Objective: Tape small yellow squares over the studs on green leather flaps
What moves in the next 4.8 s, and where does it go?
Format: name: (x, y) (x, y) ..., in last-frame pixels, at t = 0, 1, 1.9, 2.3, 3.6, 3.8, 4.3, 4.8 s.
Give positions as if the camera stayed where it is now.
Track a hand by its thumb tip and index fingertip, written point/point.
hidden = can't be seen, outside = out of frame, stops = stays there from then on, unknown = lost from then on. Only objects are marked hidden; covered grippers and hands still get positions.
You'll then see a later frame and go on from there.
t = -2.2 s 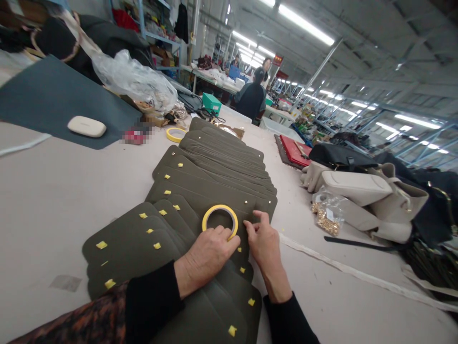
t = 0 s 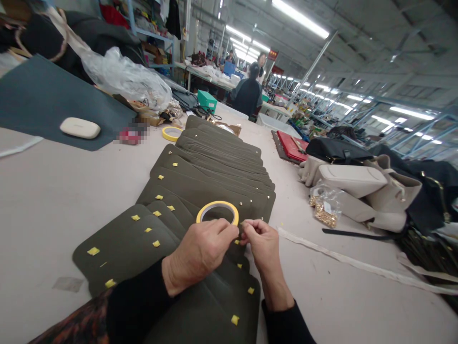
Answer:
yellow tape roll: (218, 216) (207, 214) (206, 213) (209, 207) (214, 215) (215, 215) (213, 216) (212, 212)
left hand: (230, 233)/(230, 238) (218, 231)/(223, 232) (221, 230)/(223, 231) (224, 224)/(233, 221) (226, 234)/(228, 237) (225, 235)/(227, 238) (223, 234)/(226, 236) (227, 229)/(228, 232)
right hand: (243, 223)/(242, 227) (235, 232)/(229, 236) (233, 228)/(233, 233) (237, 236)/(230, 240) (245, 214)/(242, 216) (243, 213)/(239, 215) (248, 216)/(243, 216) (242, 214)/(239, 215)

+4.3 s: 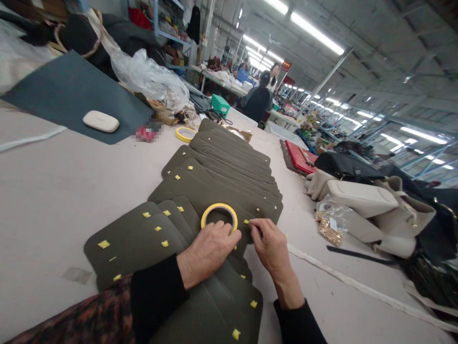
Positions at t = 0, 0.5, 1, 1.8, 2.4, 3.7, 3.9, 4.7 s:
yellow tape roll: (219, 221) (219, 217) (220, 212) (222, 219) (231, 233) (71, 234) (80, 229) (222, 199)
bunch of green leather flaps: (172, 269) (172, 269) (172, 269) (172, 269) (172, 269) (184, 290) (190, 286) (176, 275)
small yellow tape square: hidden hidden hidden hidden hidden (238, 263) (243, 263) (254, 226)
small yellow tape square: (246, 222) hidden hidden hidden hidden (240, 243) stops
left hand: (228, 240)/(231, 243) (233, 236)/(233, 240) (234, 234)/(242, 228) (235, 239)/(235, 242) (246, 258)/(245, 260) (116, 275)/(111, 240) (118, 264)/(110, 240) (229, 228)/(232, 224)
right hand: (254, 225)/(249, 224) (247, 222)/(243, 223) (253, 232)/(248, 230) (247, 243)/(241, 243) (248, 231)/(247, 233) (237, 267)/(242, 264) (240, 267)/(245, 263) (255, 230)/(253, 226)

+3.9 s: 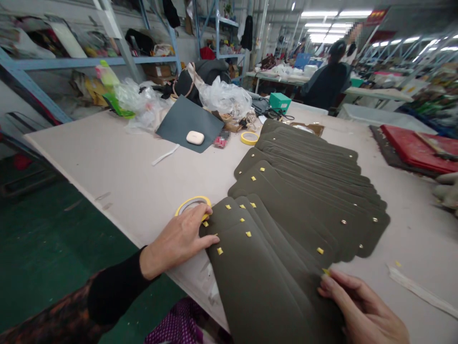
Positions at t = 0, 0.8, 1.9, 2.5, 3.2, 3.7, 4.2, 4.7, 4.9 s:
yellow tape roll: (193, 208) (292, 198) (284, 215) (284, 229) (277, 229) (275, 227) (281, 219) (290, 226) (290, 225)
bunch of green leather flaps: (265, 275) (255, 261) (245, 260) stops
small yellow tape square: (326, 272) (345, 235) (340, 231) (317, 265) (306, 267) (316, 272) (328, 279) stops
left hand: (213, 237)/(208, 219) (302, 229)/(306, 226) (290, 244)/(297, 244) (288, 260)/(290, 263) (286, 258)/(289, 259) (293, 257)/(289, 259) (292, 242)/(307, 242) (301, 254)/(319, 243) (300, 254)/(306, 260)
right hand: (322, 276)/(325, 274) (338, 238)/(335, 234) (334, 235)/(332, 231) (311, 265)/(310, 269) (315, 269)/(310, 265) (310, 268)/(306, 278) (321, 269)/(309, 264) (321, 262)/(308, 261) (326, 265)/(314, 264)

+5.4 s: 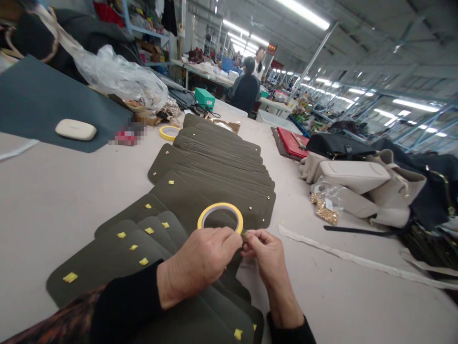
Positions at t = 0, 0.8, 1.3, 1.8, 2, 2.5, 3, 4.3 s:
yellow tape roll: (220, 221) (210, 223) (212, 219) (220, 210) (223, 213) (223, 214) (221, 216) (224, 209)
left hand: (232, 245)/(232, 249) (222, 247)/(222, 250) (222, 242)/(224, 245) (236, 229)/(249, 209) (237, 235)/(249, 217) (237, 233)/(237, 240) (231, 237)/(232, 239) (238, 227)/(250, 216)
right hand: (245, 233)/(245, 239) (245, 237)/(246, 228) (243, 237)/(238, 242) (254, 239)/(249, 231) (251, 239)/(242, 231) (249, 236)/(244, 236) (246, 235)/(242, 238) (246, 240)/(237, 244)

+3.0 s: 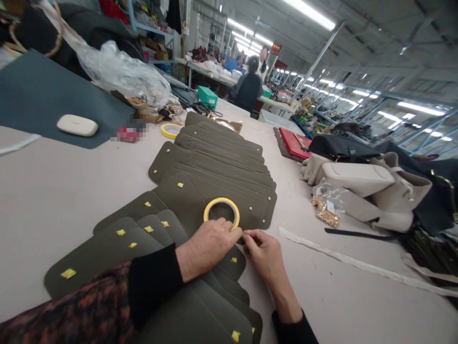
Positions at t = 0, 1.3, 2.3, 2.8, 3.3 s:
left hand: (231, 237)/(231, 240) (238, 228)/(250, 217) (237, 231)/(234, 236) (231, 237)/(231, 240) (231, 238)/(230, 241)
right hand: (245, 236)/(241, 239) (245, 241)/(236, 245) (244, 232)/(241, 235) (252, 221)/(249, 222) (248, 219)/(246, 215)

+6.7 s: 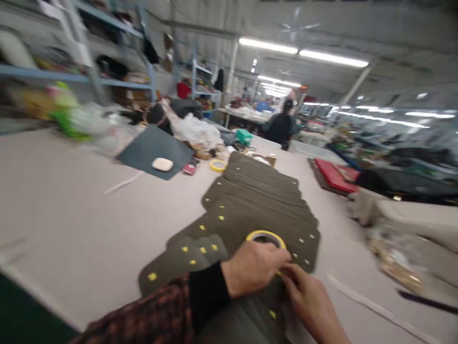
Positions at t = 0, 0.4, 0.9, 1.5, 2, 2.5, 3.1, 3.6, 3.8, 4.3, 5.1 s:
yellow tape roll: (266, 243) (279, 250) (276, 249) (272, 235) (267, 240) (267, 243) (267, 243) (271, 244) (273, 244) (276, 246) (271, 245)
left hand: (289, 273)/(291, 268) (292, 273)/(303, 252) (291, 270)/(292, 275) (288, 262)/(288, 265) (281, 263)/(282, 266) (278, 267)/(282, 268) (280, 268)/(283, 270) unknown

